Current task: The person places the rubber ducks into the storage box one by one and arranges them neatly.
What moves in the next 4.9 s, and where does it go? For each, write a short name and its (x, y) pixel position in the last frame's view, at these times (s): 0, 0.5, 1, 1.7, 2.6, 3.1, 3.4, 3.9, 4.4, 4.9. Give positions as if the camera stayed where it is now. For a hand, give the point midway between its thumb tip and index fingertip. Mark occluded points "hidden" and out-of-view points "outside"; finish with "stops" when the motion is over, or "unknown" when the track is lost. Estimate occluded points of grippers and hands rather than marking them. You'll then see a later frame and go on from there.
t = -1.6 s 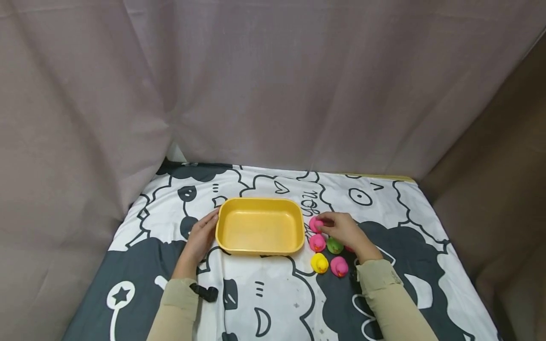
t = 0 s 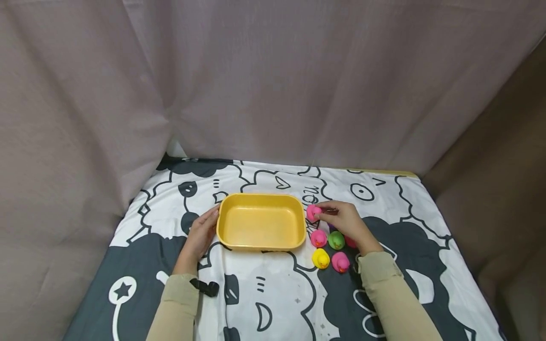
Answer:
pink rubber duck: (313, 213) (305, 203) (286, 201) (255, 212) (247, 216) (247, 215) (243, 213) (240, 214) stops
right hand: (323, 210) (315, 201) (295, 200) (264, 208) (255, 213) stops

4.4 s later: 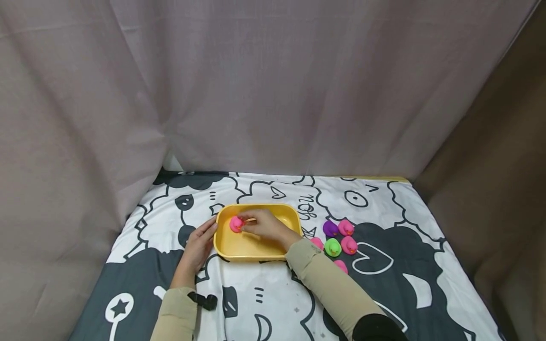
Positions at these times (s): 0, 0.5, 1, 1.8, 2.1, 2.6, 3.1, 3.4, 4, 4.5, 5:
right hand: (249, 222) (251, 223) (255, 222) (304, 212) (326, 212) (336, 218) (336, 223) stops

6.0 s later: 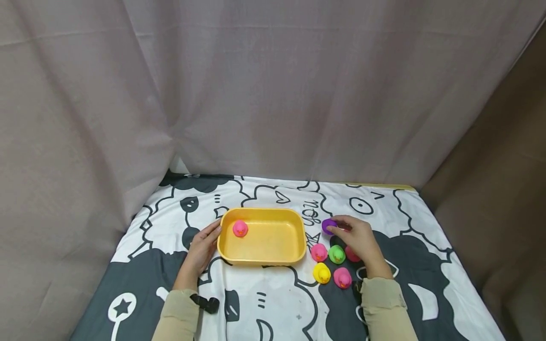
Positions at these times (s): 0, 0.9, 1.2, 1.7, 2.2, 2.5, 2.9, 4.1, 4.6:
purple rubber duck: (329, 226) (311, 218) (302, 216) (282, 220) (267, 225) (263, 226) (259, 226) stops
right hand: (337, 222) (319, 213) (310, 212) (290, 215) (275, 221) (270, 222) (265, 222) (263, 224) (262, 227)

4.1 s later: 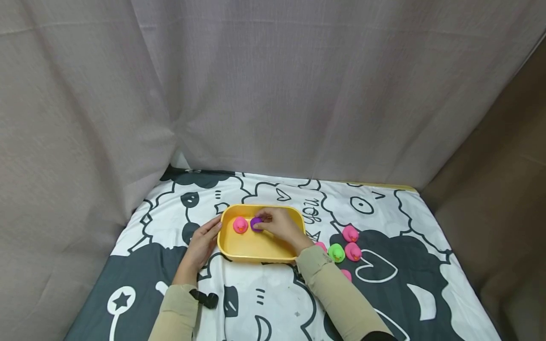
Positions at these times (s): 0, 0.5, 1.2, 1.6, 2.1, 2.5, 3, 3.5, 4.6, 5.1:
right hand: (264, 221) (262, 225) (263, 226) (263, 225) (263, 223) (263, 221) (262, 219) (263, 217) (315, 212) (354, 214)

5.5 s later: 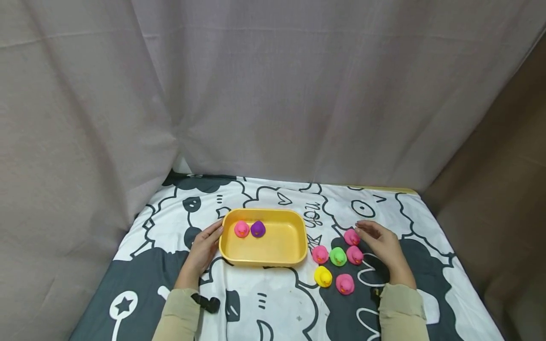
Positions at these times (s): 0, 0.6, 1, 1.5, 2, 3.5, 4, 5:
pink rubber duck: (352, 237) (351, 237) (352, 237) (352, 237) (352, 237) (352, 235) (349, 229) (323, 221)
right hand: (364, 225) (361, 233) (361, 235) (361, 235) (361, 234) (362, 231) (360, 225) (332, 218)

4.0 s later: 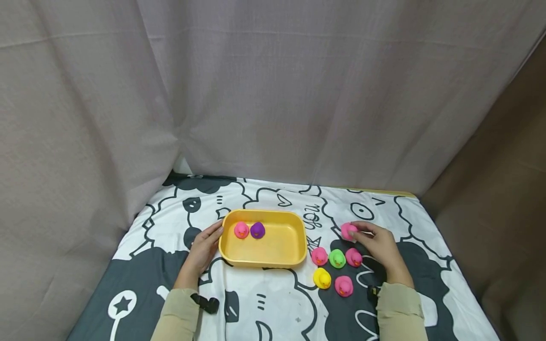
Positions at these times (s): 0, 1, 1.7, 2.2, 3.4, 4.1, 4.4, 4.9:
pink rubber duck: (348, 231) (323, 223) (305, 222) (291, 225) (280, 231) stops
right hand: (359, 227) (332, 220) (313, 220) (299, 223) (287, 228) stops

